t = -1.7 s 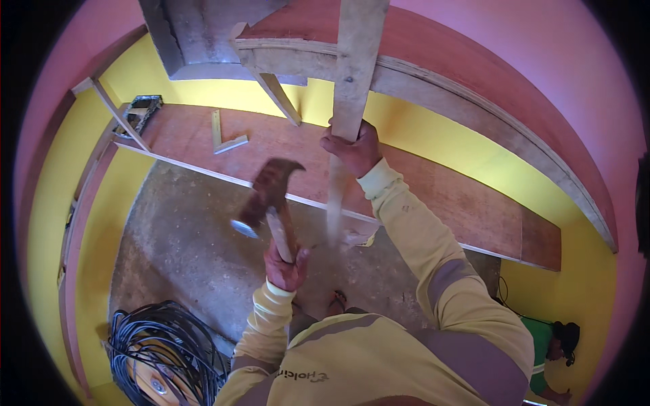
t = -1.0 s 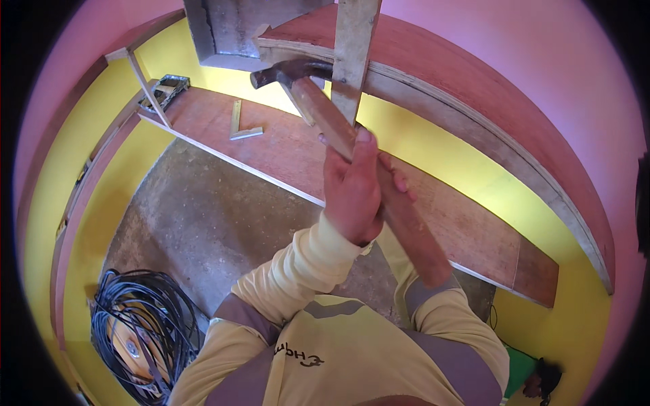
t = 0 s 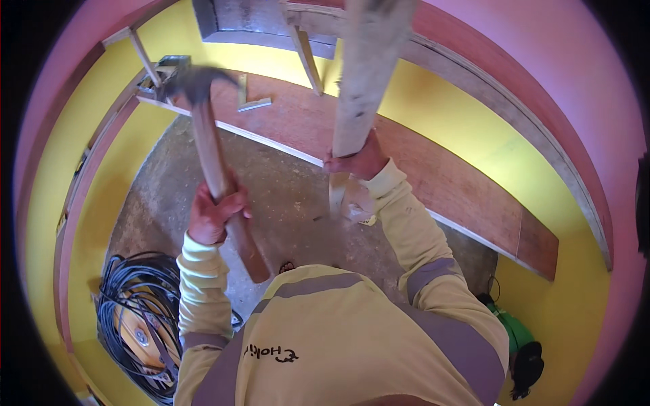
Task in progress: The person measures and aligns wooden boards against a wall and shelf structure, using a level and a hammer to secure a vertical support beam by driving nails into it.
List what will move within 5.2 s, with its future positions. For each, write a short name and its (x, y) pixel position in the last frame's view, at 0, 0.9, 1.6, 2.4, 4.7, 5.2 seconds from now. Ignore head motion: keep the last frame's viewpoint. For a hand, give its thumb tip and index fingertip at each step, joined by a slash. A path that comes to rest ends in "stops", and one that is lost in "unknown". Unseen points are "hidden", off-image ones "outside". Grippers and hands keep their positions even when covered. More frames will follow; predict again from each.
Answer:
claw hammer with wooden handle: (214, 162) (320, 170) (452, 285) (298, 211) (331, 249) (313, 135)
long narrow wooden board: (352, 127) (495, 266) (498, 286) (466, 281) hidden hidden
left hand: (240, 186)/(233, 168) (315, 172)/(352, 173) (450, 297)/(446, 294) (309, 214)/(306, 216) (313, 257)/(315, 252) (293, 152)/(294, 142)
right hand: (326, 164)/(333, 153) (604, 269)/(617, 265) (585, 298)/(598, 295) (614, 285)/(624, 273) unknown

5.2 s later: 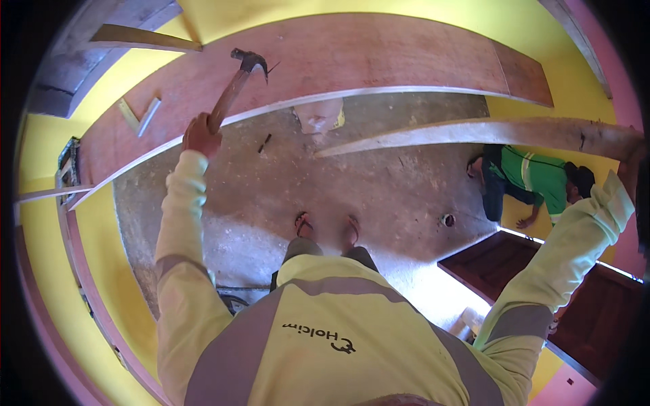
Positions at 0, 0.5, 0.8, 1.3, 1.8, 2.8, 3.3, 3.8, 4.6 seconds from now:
claw hammer with wooden handle: (227, 98) (221, 62) (232, 69) (340, 191) (355, 384) (386, 305) (312, 190) (255, 124) (241, 103)
long narrow wooden board: hidden hidden (486, 156) (467, 97) (467, 100) (443, 60) (419, 64) (443, 83) (469, 106)
small metal nail: (274, 67) hidden hidden hidden hidden (256, 47) stops
left hand: (220, 133)/(214, 122) (226, 83)/(210, 78) (241, 91)/(228, 92) (325, 217)/(323, 197) (313, 366)/(284, 335) (328, 320)/(325, 239) (289, 255)/(276, 236) (253, 160)/(249, 148) (285, 172)/(281, 157)

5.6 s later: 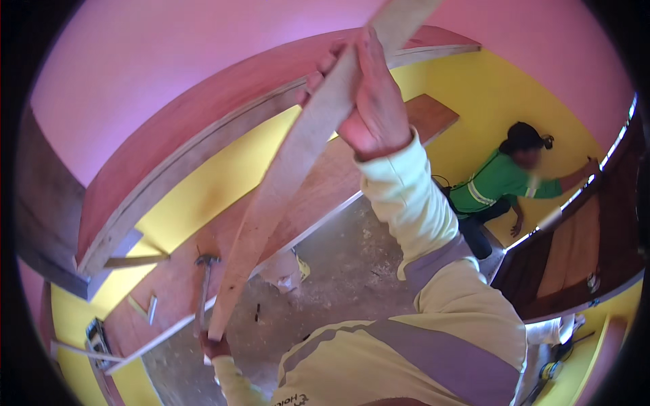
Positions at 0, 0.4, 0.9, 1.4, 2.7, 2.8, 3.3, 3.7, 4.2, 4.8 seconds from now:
long narrow wooden board: (289, 167) (235, 127) (179, 157) (194, 114) stops
left hand: (218, 334)/(202, 329) (116, 336)/(97, 311) (120, 162)/(116, 144) unknown
right hand: (371, 32)/(336, 47) (315, 63)/(303, 63) (366, 138)/(359, 146) (334, 206)/(329, 217) (312, 217)/(307, 230) (309, 220)/(305, 232) (307, 218)/(304, 227) (308, 228)/(311, 241) (299, 252)/(306, 254) (277, 298)/(281, 293)

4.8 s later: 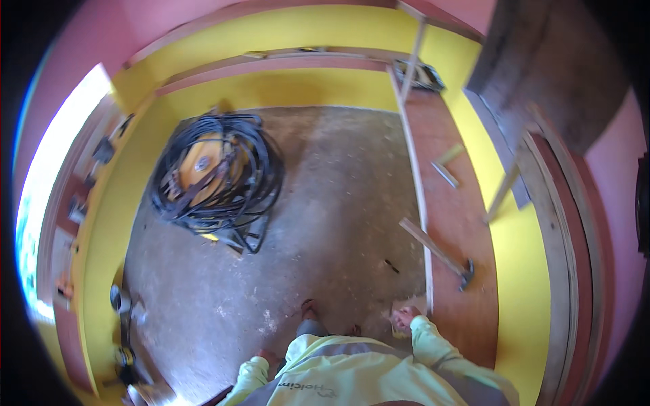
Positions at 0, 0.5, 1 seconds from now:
left hand: (281, 361)/(275, 357) (252, 302)/(247, 297) (276, 269)/(275, 263)
right hand: (395, 312)/(397, 316) (390, 331)/(394, 336) (358, 296)/(364, 300)

